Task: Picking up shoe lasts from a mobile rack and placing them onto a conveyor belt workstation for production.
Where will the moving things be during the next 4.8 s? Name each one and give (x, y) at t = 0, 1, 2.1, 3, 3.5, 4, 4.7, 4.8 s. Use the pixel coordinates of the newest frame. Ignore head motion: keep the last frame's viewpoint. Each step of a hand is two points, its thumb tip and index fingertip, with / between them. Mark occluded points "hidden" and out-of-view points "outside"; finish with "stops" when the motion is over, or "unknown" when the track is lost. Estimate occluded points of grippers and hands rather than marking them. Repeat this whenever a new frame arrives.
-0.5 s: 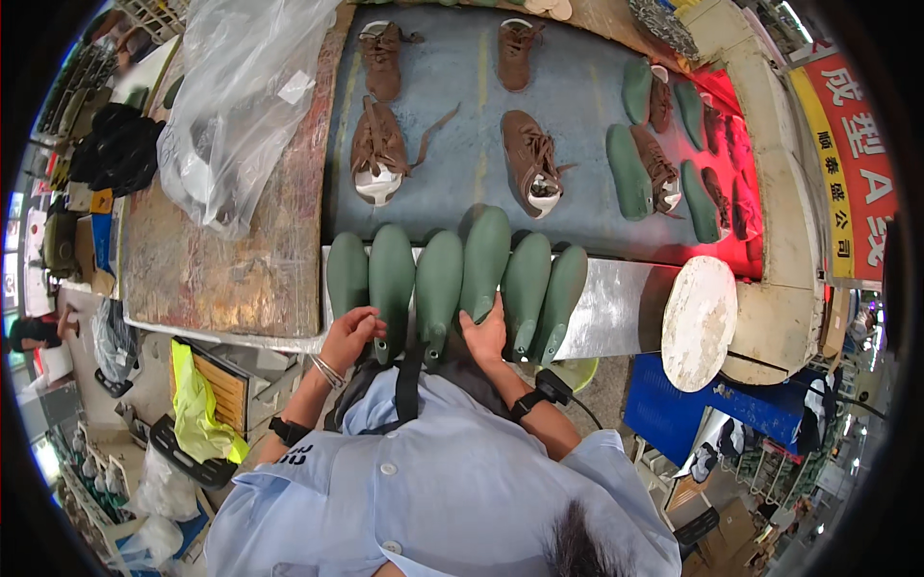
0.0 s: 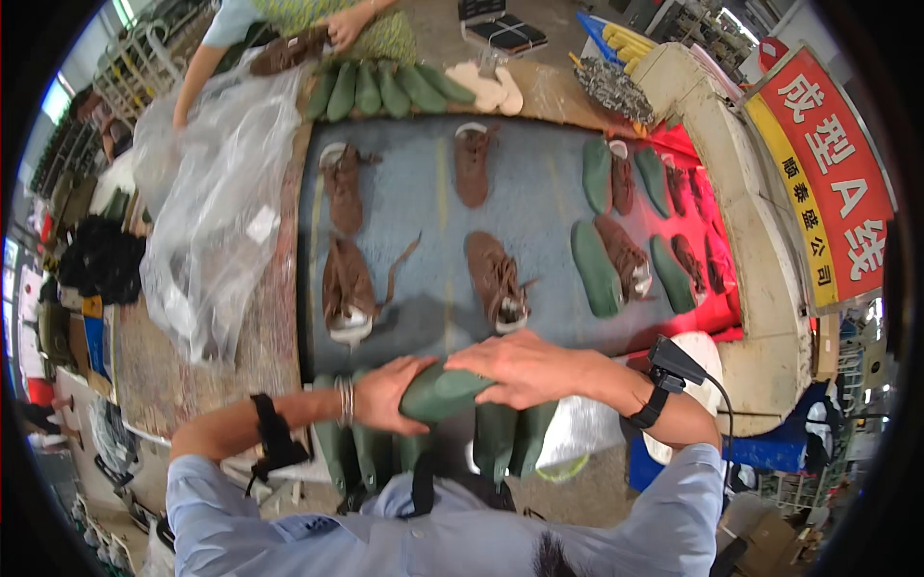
green shoe last: (442, 391) (494, 165) stops
green shoe last: (414, 452) (414, 452) (423, 375) (525, 281) stops
green shoe last: (375, 454) (375, 454) (375, 454) (375, 454) (363, 401) (349, 406) (347, 159) (362, 149)
brown lace-up shoe upper: (342, 188) (342, 188) (342, 188) (342, 188) (342, 188) (342, 188) (400, 152) (408, 151)
left hand: (421, 431)/(429, 356) (448, 187)/(430, 179) (304, 454)/(306, 443) (346, 458)/(334, 442) (311, 434)/(303, 415) (341, 447)/(335, 375) (354, 183)/(334, 177) (364, 176)/(342, 165)
right hand: (485, 394)/(454, 365) (558, 394)/(563, 378) (423, 396)/(448, 370) (494, 327)/(502, 309) (369, 439)/(392, 401) (382, 413)/(338, 391) (394, 192)/(418, 181) (399, 189)/(423, 178)

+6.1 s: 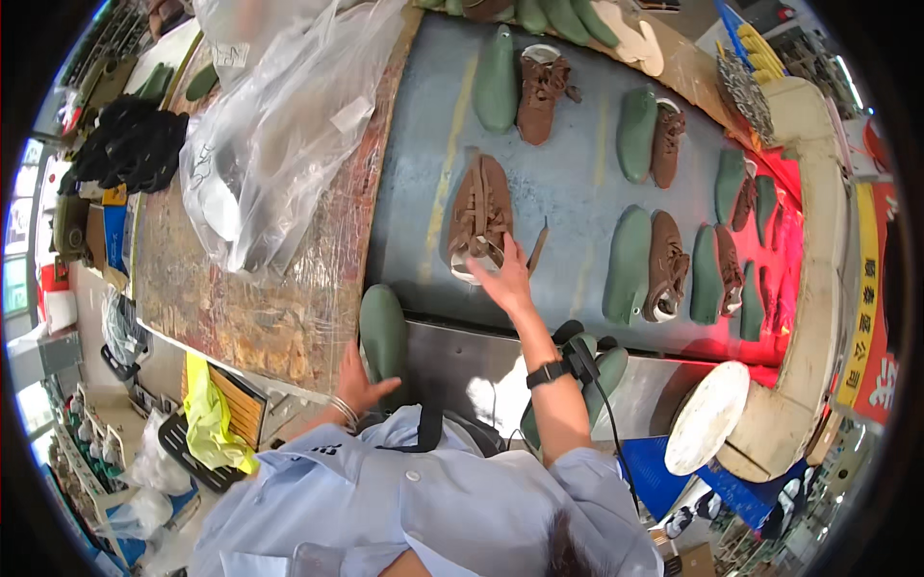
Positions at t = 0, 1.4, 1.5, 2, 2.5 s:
green shoe last: (383, 339) (488, 202) (487, 200) (498, 220) (498, 220)
brown lace-up shoe upper: (479, 216) (539, 219) (533, 212) (543, 222) (543, 222)
left hand: (396, 374)/(353, 328) (515, 240)/(488, 211) (513, 237)/(492, 207) (476, 254)/(456, 228) (285, 319)/(292, 287)
right hand: (478, 263)/(518, 234) (560, 247)/(563, 220) (551, 245)/(556, 218) (547, 247)/(565, 196) (356, 284)/(358, 263)

